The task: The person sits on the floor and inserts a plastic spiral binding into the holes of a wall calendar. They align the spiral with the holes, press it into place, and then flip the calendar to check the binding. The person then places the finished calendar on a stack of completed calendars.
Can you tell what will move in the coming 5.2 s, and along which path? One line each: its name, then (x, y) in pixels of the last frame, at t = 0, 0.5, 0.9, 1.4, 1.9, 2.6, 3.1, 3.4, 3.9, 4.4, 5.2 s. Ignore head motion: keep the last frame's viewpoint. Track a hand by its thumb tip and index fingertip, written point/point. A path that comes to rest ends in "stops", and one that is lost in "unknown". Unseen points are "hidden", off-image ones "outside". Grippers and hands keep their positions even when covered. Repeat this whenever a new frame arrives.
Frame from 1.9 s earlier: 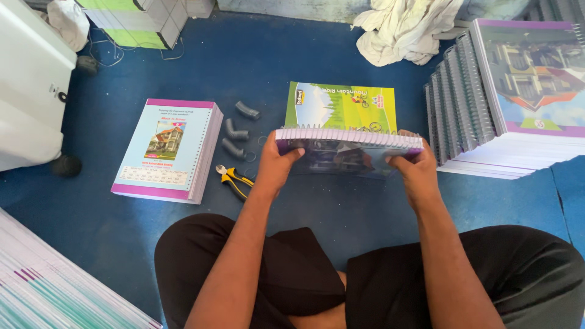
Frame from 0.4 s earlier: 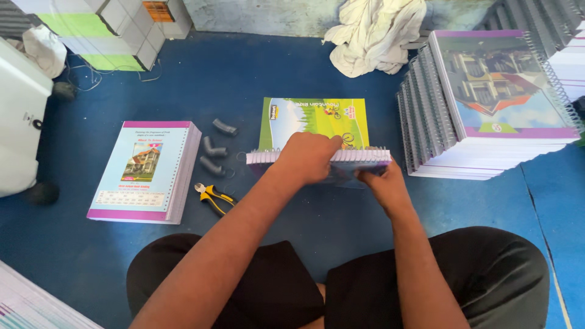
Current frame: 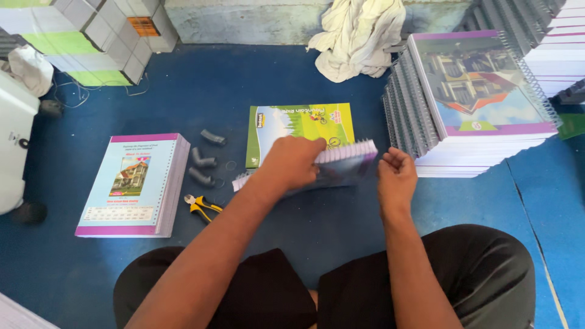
spiral-bound book with house cover: (309, 170) (338, 122) (345, 111) (444, 75) (484, 76) (488, 83) (479, 84) (477, 83) (470, 83) stops
left hand: (314, 166)/(320, 149) (324, 113)/(315, 100) (316, 94)/(308, 88) (390, 66)/(387, 67) (442, 63)/(438, 61) (443, 72)/(419, 67) (429, 71)/(417, 80) (425, 72)/(417, 83) (359, 103)/(353, 99) (257, 142)/(258, 141) (249, 182)/(249, 162)
right hand: (381, 161)/(389, 149) (399, 148)/(356, 148) (393, 134)/(388, 129) (507, 63)/(498, 65) (544, 69)/(533, 77) (538, 78)/(541, 83) (525, 79)/(533, 74) (522, 84)/(536, 77) (507, 57)/(529, 55) (364, 100)/(372, 104) (332, 157)/(349, 162)

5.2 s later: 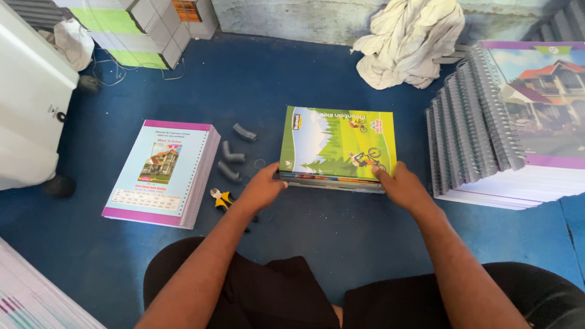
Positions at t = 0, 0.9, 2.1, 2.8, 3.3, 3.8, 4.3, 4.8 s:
left hand: (285, 184)/(286, 163) (254, 172)/(245, 161) (199, 204)/(167, 185) (191, 199)/(173, 191) (190, 194)/(171, 189) (185, 193)/(165, 189) (182, 191)/(161, 189) (180, 195)/(154, 163)
right hand: (376, 168)/(392, 174) (375, 168)/(399, 151) (373, 174)/(387, 155) (374, 175)/(388, 156) (376, 169)/(389, 149) (251, 182)/(251, 173) (176, 166)/(179, 175) (175, 176)/(177, 177)

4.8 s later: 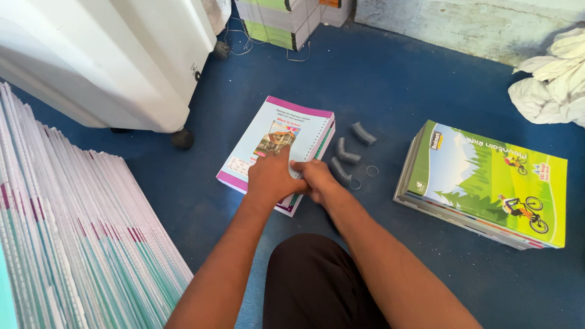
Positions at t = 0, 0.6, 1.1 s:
unbound light blue and purple punched book: (276, 148) (327, 131) (440, 137)
left hand: (304, 185)/(285, 146) (335, 138)/(326, 137) (333, 114)/(373, 129)
right hand: (293, 162)/(292, 163) (345, 139)/(344, 137) (463, 135)/(467, 120)

